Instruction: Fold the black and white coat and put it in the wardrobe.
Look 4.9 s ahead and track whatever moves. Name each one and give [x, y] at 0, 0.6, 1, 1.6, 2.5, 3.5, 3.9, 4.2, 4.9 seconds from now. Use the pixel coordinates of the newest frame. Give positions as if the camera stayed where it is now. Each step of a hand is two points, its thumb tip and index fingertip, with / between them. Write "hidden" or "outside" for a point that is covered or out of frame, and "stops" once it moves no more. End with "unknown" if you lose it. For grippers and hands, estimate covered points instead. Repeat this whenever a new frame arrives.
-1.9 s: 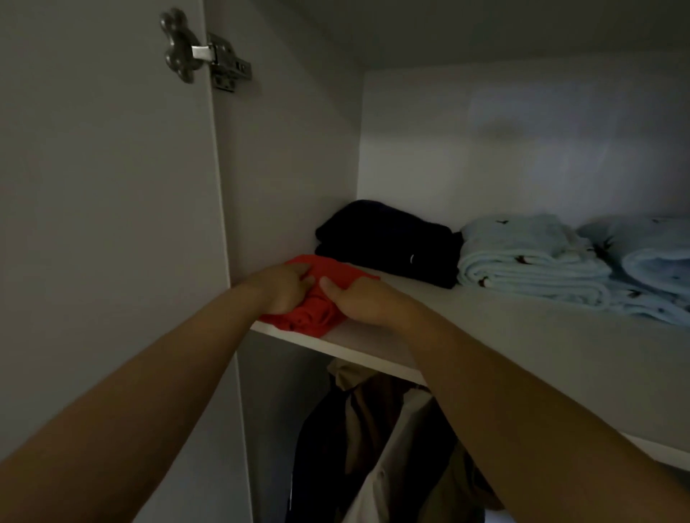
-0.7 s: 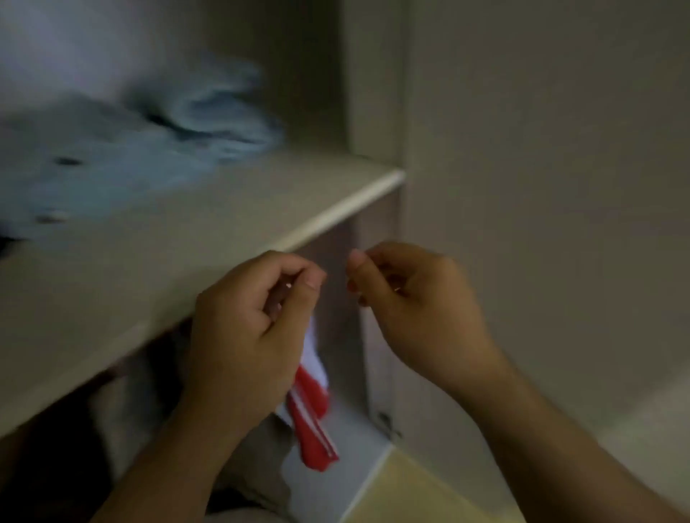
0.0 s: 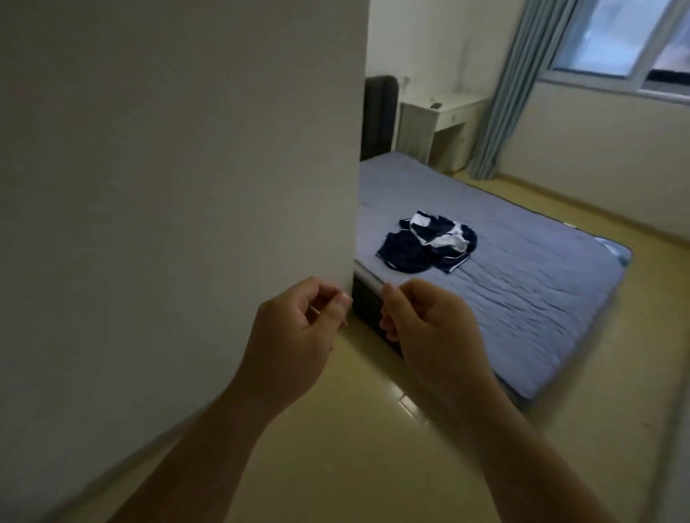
black and white zip-up coat: [440, 233] [440, 233] [440, 233] [440, 233] [440, 230] [442, 220] [456, 214] [488, 228] [537, 229]
left hand: [350, 294]/[354, 308] [435, 184]/[436, 188] [438, 171]/[440, 171] [430, 207]/[431, 207] [403, 231]/[404, 232] [436, 183]/[429, 193] [464, 184]/[469, 183] [508, 169]/[512, 177] [563, 151]/[558, 151]
right hand: [391, 282]/[387, 313] [463, 179]/[458, 192] [468, 165]/[463, 177] [445, 219]/[442, 222] [426, 236]/[427, 237] [461, 163]/[461, 170] [465, 170]/[461, 161] [518, 190]/[517, 186] [613, 127]/[607, 137]

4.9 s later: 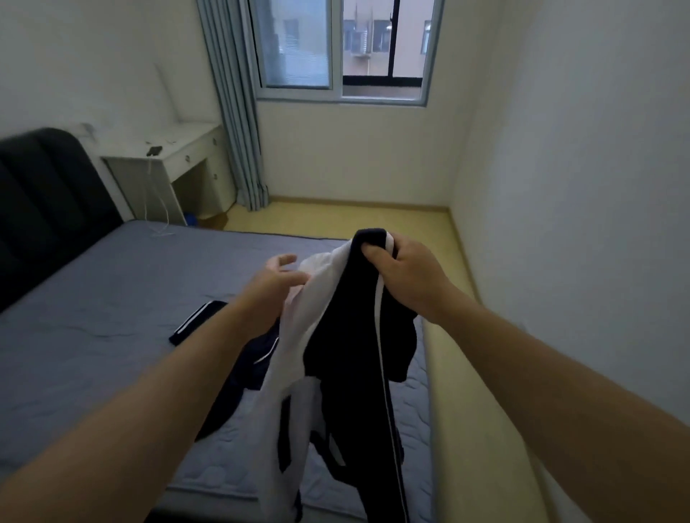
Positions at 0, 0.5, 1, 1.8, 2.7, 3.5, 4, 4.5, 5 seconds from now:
black and white zip-up coat: [340, 372] [395, 346] [363, 332] [360, 324] [367, 323] [345, 393] [342, 408] [358, 360] [351, 368]
left hand: [313, 280]/[307, 265] [397, 289]/[360, 236] [383, 234]/[373, 227] [291, 241]/[305, 231] [290, 214]/[302, 218] [300, 350]/[273, 349] [311, 321]/[285, 326] [329, 313]/[315, 326] [336, 315]/[328, 312]
right hand: [366, 242]/[365, 253] [355, 218]/[371, 229] [386, 257]/[394, 240] [427, 278]/[407, 240] [455, 246]/[459, 247] [399, 363]/[410, 359] [380, 324]/[388, 321] [375, 316]/[381, 318] [368, 316]/[370, 321]

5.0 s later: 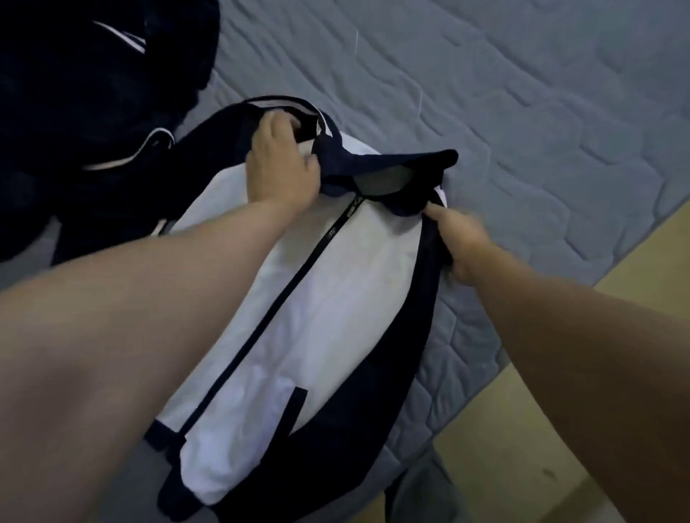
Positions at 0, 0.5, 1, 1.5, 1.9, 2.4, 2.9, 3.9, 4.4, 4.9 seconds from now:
black and white zip-up coat: [286, 302] [272, 308] [286, 272] [268, 332] [260, 349] [237, 372] [260, 310] [264, 299] [280, 299] [279, 306]
left hand: [310, 157]/[293, 131] [331, 270]/[326, 271] [377, 181]/[382, 175] [368, 505]/[317, 447] [300, 480]/[309, 462] [245, 459]/[287, 444] [249, 401]/[236, 405] [294, 364]/[302, 380] [409, 365]/[411, 386] [429, 367]/[423, 374]
right hand: [413, 206]/[414, 219] [400, 292]/[391, 282] [425, 304]/[415, 292] [402, 377]/[415, 366] [412, 367]/[414, 355] [414, 314]/[413, 320] [376, 283]/[373, 257] [391, 205]/[424, 210] [436, 151]/[456, 136] [449, 244]/[453, 245]

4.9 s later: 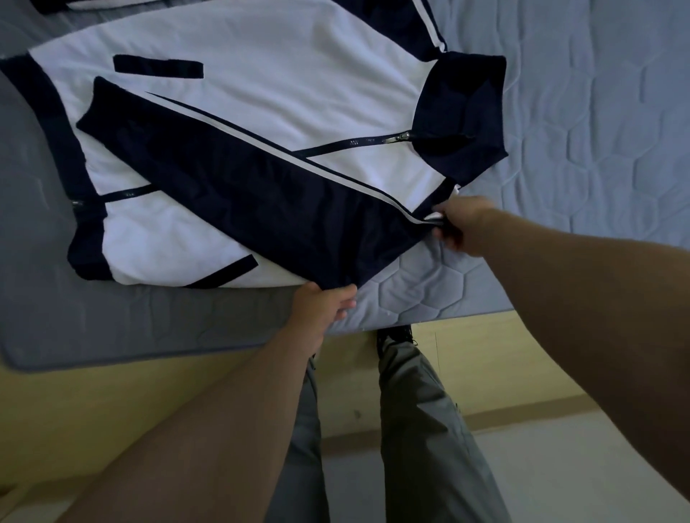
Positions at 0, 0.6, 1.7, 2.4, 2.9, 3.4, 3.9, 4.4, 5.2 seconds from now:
black and white zip-up coat: [275, 156] [274, 160] [256, 148] [269, 131] [268, 133] [277, 160] [287, 160] [285, 160] [275, 144]
left hand: [356, 287]/[347, 289] [218, 166]/[194, 144] outside outside outside [239, 147]/[220, 153] [267, 113]/[247, 104] outside/[265, 6] [251, 145]/[233, 121]
right hand: [436, 215]/[440, 216] [378, 217]/[392, 214] [295, 14]/outside outside [323, 31]/outside [369, 72]/[370, 57] [381, 22]/[410, 29] [394, 4]/[388, 11] [391, 4]/outside

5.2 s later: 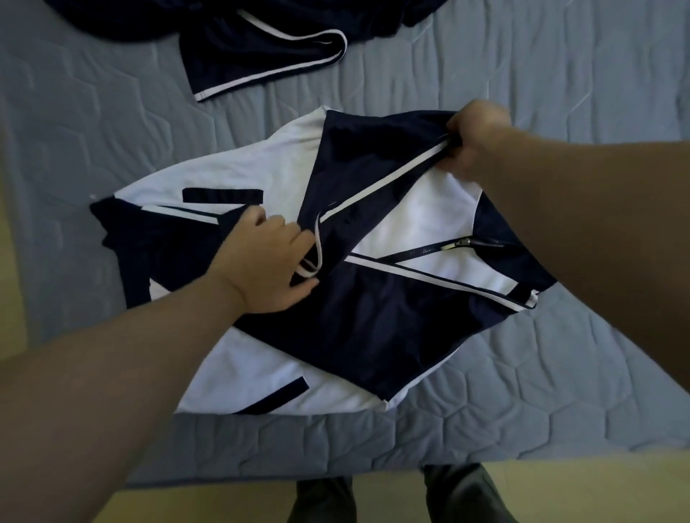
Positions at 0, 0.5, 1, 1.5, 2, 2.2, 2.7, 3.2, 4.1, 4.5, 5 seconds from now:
black and white zip-up coat: [329, 264] [331, 265] [332, 266] [326, 262] [326, 262] [331, 254] [325, 253] [326, 253] [314, 272] [353, 262] [419, 279]

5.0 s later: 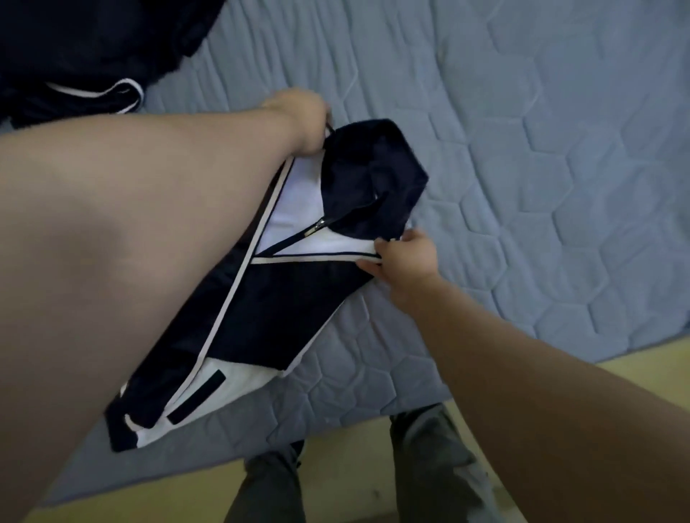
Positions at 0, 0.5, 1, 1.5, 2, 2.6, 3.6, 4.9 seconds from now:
black and white zip-up coat: [248, 280] [283, 246] [208, 265] [208, 271] [216, 268] [206, 273] [112, 245] [223, 305]
left hand: [321, 131]/[324, 125] [353, 54]/[345, 66] [152, 225]/[126, 213] [155, 284]/[126, 285] [160, 309]/[173, 314] [146, 307]/[161, 313] [29, 296]/[60, 295] [212, 309]/[185, 285]
right hand: [380, 241]/[391, 234] [384, 207]/[401, 211] [166, 343]/[171, 331] [173, 358]/[190, 336] [278, 252]/[307, 244] [249, 241]/[272, 247] [187, 223]/[229, 221] [255, 253]/[295, 249]

